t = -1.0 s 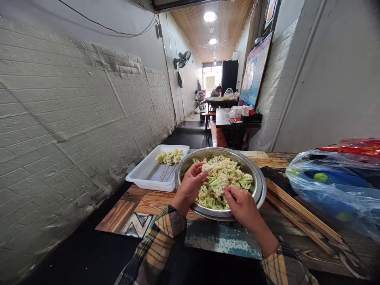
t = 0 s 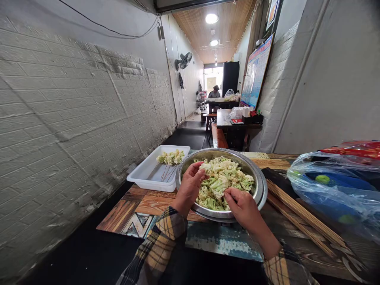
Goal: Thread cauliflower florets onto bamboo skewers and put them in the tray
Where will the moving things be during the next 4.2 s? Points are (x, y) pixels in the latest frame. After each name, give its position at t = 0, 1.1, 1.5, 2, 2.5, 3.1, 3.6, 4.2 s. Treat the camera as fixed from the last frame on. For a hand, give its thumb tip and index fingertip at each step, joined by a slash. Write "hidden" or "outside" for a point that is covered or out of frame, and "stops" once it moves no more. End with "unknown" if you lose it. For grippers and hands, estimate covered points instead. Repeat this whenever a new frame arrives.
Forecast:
pale cauliflower floret: (205, 168) (206, 169) (209, 169) (207, 171) (211, 172) (209, 173) (209, 173) (213, 178)
left hand: (206, 170)/(204, 164) (208, 172)/(205, 166) (208, 171)/(207, 167) (212, 174)/(207, 169) (214, 176)/(210, 171) (211, 173)/(212, 173) (212, 173)/(213, 176) (217, 177)/(216, 182)

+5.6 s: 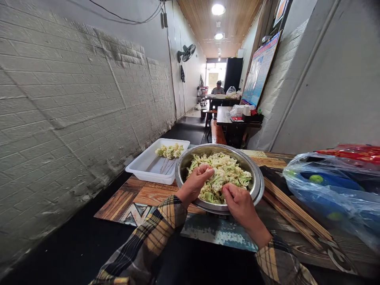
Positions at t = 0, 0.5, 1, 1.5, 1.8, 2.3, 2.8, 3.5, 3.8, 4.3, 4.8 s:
bamboo skewer with cauliflower: (222, 184) (235, 179) (242, 179) (233, 178) (232, 179) (226, 181) (225, 183) (223, 185) stops
green-stemmed cauliflower floret: hidden hidden hidden (215, 162) (213, 164) (207, 164) (209, 164) (212, 166) (210, 169) stops
left hand: (216, 171)/(212, 177) (207, 162)/(209, 162) (202, 177)/(206, 174) (214, 160)/(211, 160) (214, 163)/(210, 163) (212, 167)/(208, 157) (210, 165)/(210, 164) (211, 165)/(209, 164) stops
right hand: (224, 188)/(223, 197) (236, 181)/(231, 185) (245, 179)/(238, 183) (236, 182)/(231, 191) (236, 182)/(232, 190) (229, 186)/(227, 195) (228, 187)/(226, 196) (226, 188)/(225, 198) (228, 188)/(226, 200) (225, 188)/(223, 197) (225, 189)/(224, 198)

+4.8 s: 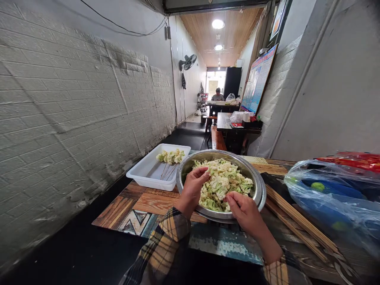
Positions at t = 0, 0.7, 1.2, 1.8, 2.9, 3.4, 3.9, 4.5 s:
left hand: (211, 173)/(209, 170) (206, 169)/(203, 170) (207, 170)/(204, 171) (207, 169)/(204, 171) (211, 172)/(207, 172) (213, 173)/(209, 175) (212, 174)/(208, 176) (214, 175)/(210, 177)

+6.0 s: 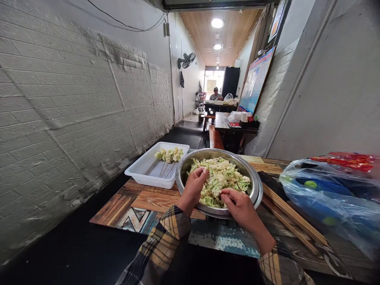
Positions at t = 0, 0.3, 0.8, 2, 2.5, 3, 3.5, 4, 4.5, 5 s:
bamboo skewer with cauliflower: (220, 191) (222, 189) (222, 189) (222, 190) (221, 192) (245, 183) stops
left hand: (211, 170)/(209, 177) (205, 166)/(209, 172) (206, 167)/(210, 172) (212, 170)/(211, 177) (205, 167)/(204, 171) (213, 169)/(210, 177) (218, 188)/(221, 185) (219, 192)/(222, 193) (214, 187)/(219, 188) (223, 188)/(224, 189)
right hand: (223, 194)/(219, 196) (225, 194)/(221, 196) (226, 194)/(222, 196) (226, 194)/(221, 195) (225, 196)/(222, 201) (246, 185)/(242, 187) (247, 185)/(242, 186) (247, 186)/(241, 185) stops

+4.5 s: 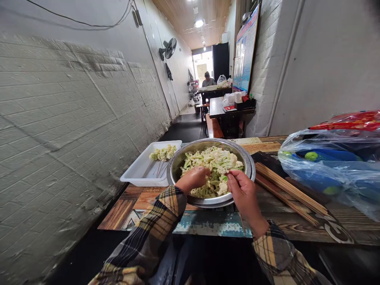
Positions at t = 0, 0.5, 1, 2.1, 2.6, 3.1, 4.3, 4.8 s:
bamboo skewer with cauliflower: (229, 173) (228, 173) (225, 174) (208, 183) stops
small cauliflower floret: hidden hidden (203, 165) (193, 171) stops
left hand: (205, 180)/(211, 180) (215, 178)/(216, 180) (200, 164)/(199, 163) (188, 165)/(188, 165) (189, 165)/(189, 166) stops
right hand: (229, 176)/(224, 175) (228, 177)/(224, 176) (226, 178)/(222, 178) (211, 187)/(208, 190) (211, 188)/(208, 189) (211, 187)/(207, 189) (211, 188)/(207, 190) (211, 187)/(209, 193)

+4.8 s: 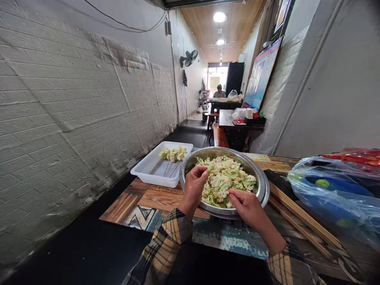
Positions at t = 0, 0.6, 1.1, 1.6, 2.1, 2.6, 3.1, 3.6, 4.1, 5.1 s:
left hand: (211, 171)/(209, 171) (212, 171)/(212, 173) (212, 171)/(209, 179) (211, 171)/(207, 179) (212, 172)/(209, 180) (214, 172)/(213, 178) (213, 173)/(213, 174) (212, 176)/(213, 178) (211, 175)/(212, 175) (213, 169)/(214, 173)
right hand: (229, 194)/(225, 200) (231, 195)/(224, 194) (231, 195)/(224, 194) (230, 195)/(224, 195) (231, 195)/(224, 196) (231, 195)/(223, 193) (230, 196)/(223, 194) (230, 196)/(224, 198) (230, 197)/(223, 195) (230, 196)/(224, 195)

